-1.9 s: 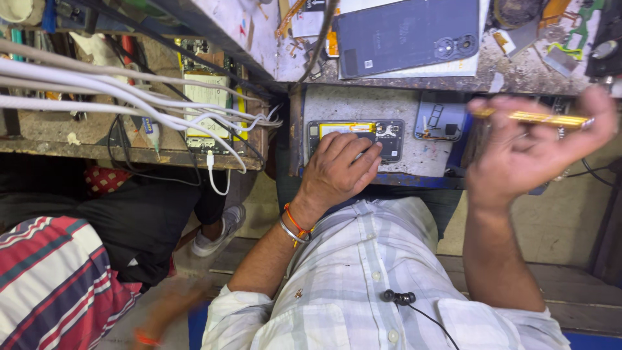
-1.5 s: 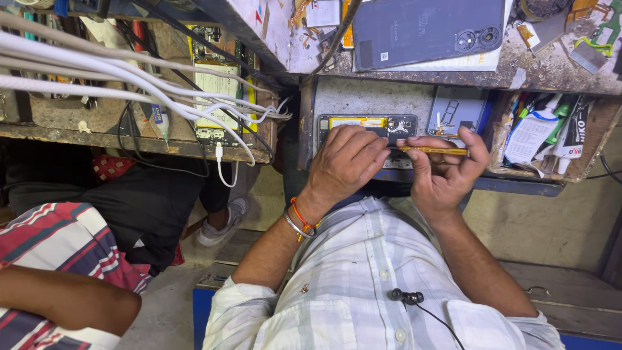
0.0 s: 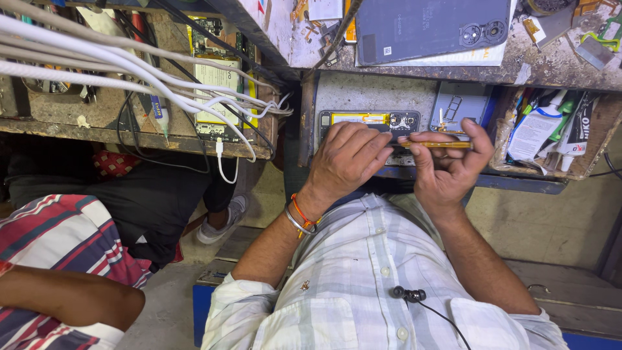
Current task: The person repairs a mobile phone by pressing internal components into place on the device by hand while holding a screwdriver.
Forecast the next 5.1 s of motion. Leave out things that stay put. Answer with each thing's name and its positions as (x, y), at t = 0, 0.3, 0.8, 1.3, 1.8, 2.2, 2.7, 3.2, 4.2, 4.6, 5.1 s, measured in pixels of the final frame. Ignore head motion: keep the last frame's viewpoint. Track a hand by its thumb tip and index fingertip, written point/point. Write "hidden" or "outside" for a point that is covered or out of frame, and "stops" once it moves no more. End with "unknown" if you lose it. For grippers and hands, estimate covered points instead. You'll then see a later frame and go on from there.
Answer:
gold precision screwdriver: (434, 144) (459, 158) (454, 160) (452, 159) (434, 162) (434, 166) (425, 163) (421, 162) (602, 70) (602, 70) (608, 66)
right hand: (417, 145)/(459, 128) (442, 153)/(494, 147) (438, 153)/(479, 146) (434, 154)/(472, 147) (420, 161)/(442, 151) (434, 163)/(435, 155) (423, 155)/(429, 152) (420, 160)/(427, 158) (562, 86)/outside (563, 86)/outside (566, 83)/outside

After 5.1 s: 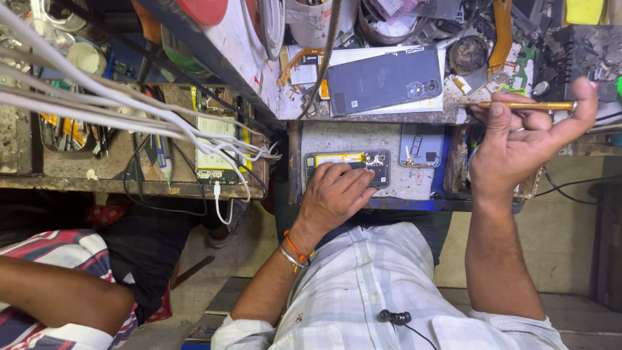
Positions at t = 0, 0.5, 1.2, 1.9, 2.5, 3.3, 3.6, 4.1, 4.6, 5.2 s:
gold precision screwdriver: (525, 105) (448, 172) (407, 181) (403, 187) (371, 197) (365, 198) (363, 199) (361, 201) hidden hidden
left hand: (373, 190)/(372, 171) (369, 195)/(370, 170) (366, 195)/(368, 167) (368, 199)/(369, 171) (364, 198)/(367, 175) (347, 197)/(364, 174) (344, 198)/(357, 176) (364, 197)/(359, 182) (373, 192)/(375, 181) (378, 205)/(379, 182)
right hand: (498, 119)/(573, 97) (429, 171)/(475, 159) (393, 182)/(429, 168) (389, 186)/(424, 176) (379, 194)/(376, 192) (379, 199)/(366, 194) (375, 202)/(367, 197) (362, 205)/(368, 201) (407, 178)/(400, 163) (407, 144)/(398, 136)

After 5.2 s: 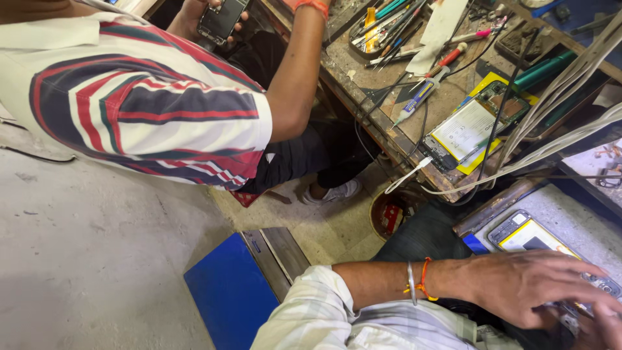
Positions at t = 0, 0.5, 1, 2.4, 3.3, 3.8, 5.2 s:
left hand: (554, 314)/(593, 303) (579, 332)/(603, 310) (569, 327)/(586, 304) (564, 312)/(589, 315) (565, 302)/(615, 274) (568, 303)/(614, 274) (572, 297)/(620, 271)
right hand: (603, 299)/(598, 284) (603, 292)/(592, 278) (596, 301)/(589, 286) (588, 310)/(613, 306) outside outside outside

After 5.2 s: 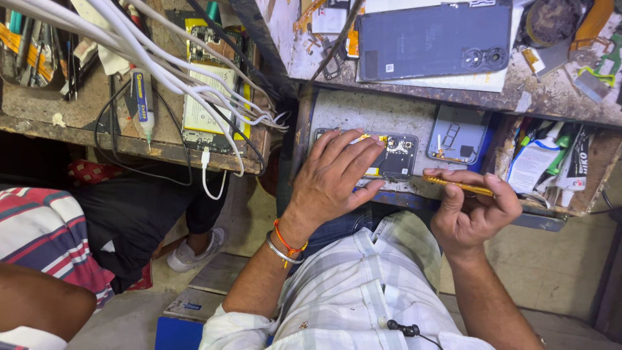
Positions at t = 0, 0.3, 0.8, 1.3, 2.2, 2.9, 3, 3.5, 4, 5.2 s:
gold precision screwdriver: (461, 186) (451, 186) (448, 189) (417, 187) (412, 184) (400, 185) (399, 182) (402, 175) (620, 98) (608, 90)
right hand: (449, 183)/(486, 177) (442, 186)/(475, 180) (437, 187)/(467, 184) (412, 193)/(418, 187) (415, 185)/(426, 181) (401, 185)/(412, 186) (399, 176)/(418, 174) (410, 177)/(423, 168) (577, 104)/outside (570, 96)/outside

